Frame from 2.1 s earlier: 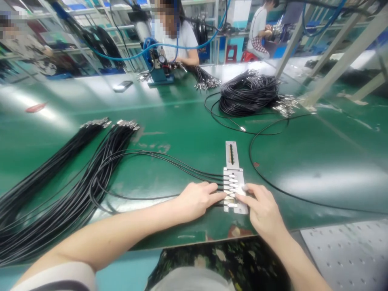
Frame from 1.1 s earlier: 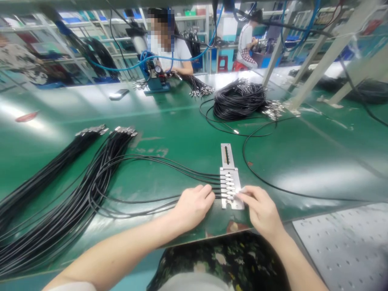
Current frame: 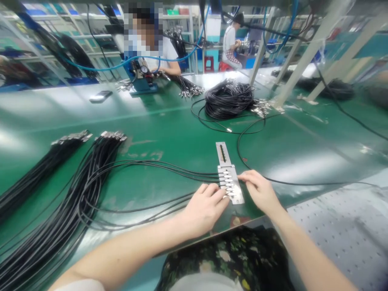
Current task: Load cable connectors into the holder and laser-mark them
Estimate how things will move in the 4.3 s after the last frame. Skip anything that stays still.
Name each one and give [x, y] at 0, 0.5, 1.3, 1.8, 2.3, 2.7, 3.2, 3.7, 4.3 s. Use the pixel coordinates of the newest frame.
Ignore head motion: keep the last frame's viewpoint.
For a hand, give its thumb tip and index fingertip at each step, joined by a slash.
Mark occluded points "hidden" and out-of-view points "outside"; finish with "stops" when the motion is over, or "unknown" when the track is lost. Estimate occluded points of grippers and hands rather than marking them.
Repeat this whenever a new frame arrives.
metal connector holder with slotted lid: [230, 184] [230, 182] [230, 186] [272, 200] [380, 269] outside outside outside [386, 263]
bunch of black cables with metal connectors: [130, 184] [128, 183] [124, 172] [147, 173] [222, 185] [335, 281] [341, 286] [341, 285] [343, 283]
left hand: [224, 208]/[229, 201] [226, 214]/[227, 212] [217, 181]/[223, 173] [260, 187]/[265, 182] [347, 242]/[351, 242] [351, 241]/[350, 240] [352, 242]/[346, 243] stops
right hand: [248, 179]/[236, 178] [217, 151]/[223, 140] [230, 208]/[233, 199] [261, 214]/[266, 212] outside outside outside outside outside

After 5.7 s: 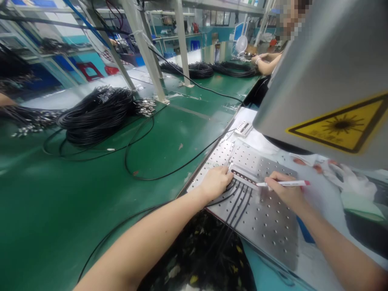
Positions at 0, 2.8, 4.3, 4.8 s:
white marker pen with red end: [285, 184] [308, 204] stops
right hand: [267, 179]/[275, 188] [310, 236]/[305, 225] unknown

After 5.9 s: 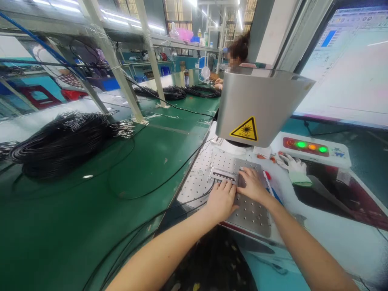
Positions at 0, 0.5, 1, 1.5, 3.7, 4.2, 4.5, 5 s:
metal connector holder with slotted lid: [224, 175] [226, 174] [216, 177] [219, 177] [223, 177] stops
bunch of black cables with metal connectors: [182, 210] [179, 209] [203, 213] [209, 208] [215, 203] stops
left hand: [240, 205]/[237, 186] [237, 183]/[242, 173] [204, 171]/[203, 168] [206, 179]/[207, 180] unknown
right hand: [236, 186]/[237, 174] [238, 180]/[237, 168] [227, 190]/[225, 182] [228, 184]/[228, 182] [277, 195]/[272, 191] [278, 196]/[273, 191] [278, 196]/[273, 191] [257, 186]/[255, 178]

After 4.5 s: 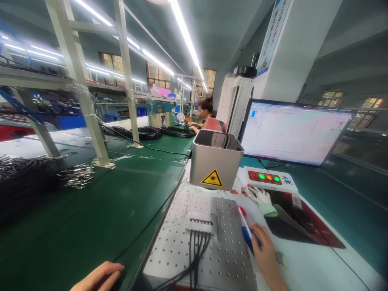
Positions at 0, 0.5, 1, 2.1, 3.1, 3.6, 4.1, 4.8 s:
metal connector holder with slotted lid: [201, 222] [201, 222] [201, 222] outside outside outside outside outside
bunch of black cables with metal connectors: [194, 261] [194, 261] [189, 270] hidden hidden hidden hidden hidden
right hand: [253, 233]/[249, 228] [233, 226]/[231, 216] [212, 231]/[211, 217] outside outside outside outside outside

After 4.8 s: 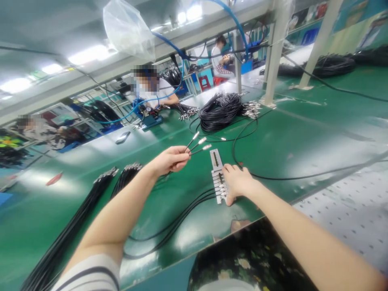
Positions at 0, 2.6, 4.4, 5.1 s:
metal connector holder with slotted lid: [219, 184] [230, 179] stops
small bunch of black cables with metal tips: hidden hidden [202, 129] [196, 134]
right hand: [229, 206]/[219, 171] [230, 188]/[228, 165] unknown

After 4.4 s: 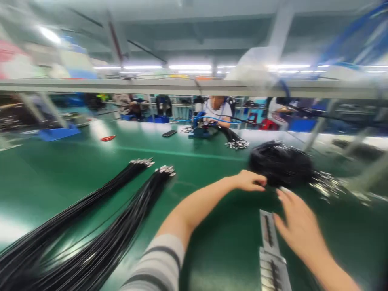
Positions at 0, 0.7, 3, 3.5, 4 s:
small bunch of black cables with metal tips: [270, 184] [245, 175] [177, 278] [227, 270] [270, 263]
left hand: [266, 191]/[263, 188] [247, 171]/[247, 175] [177, 175]/[179, 181] unknown

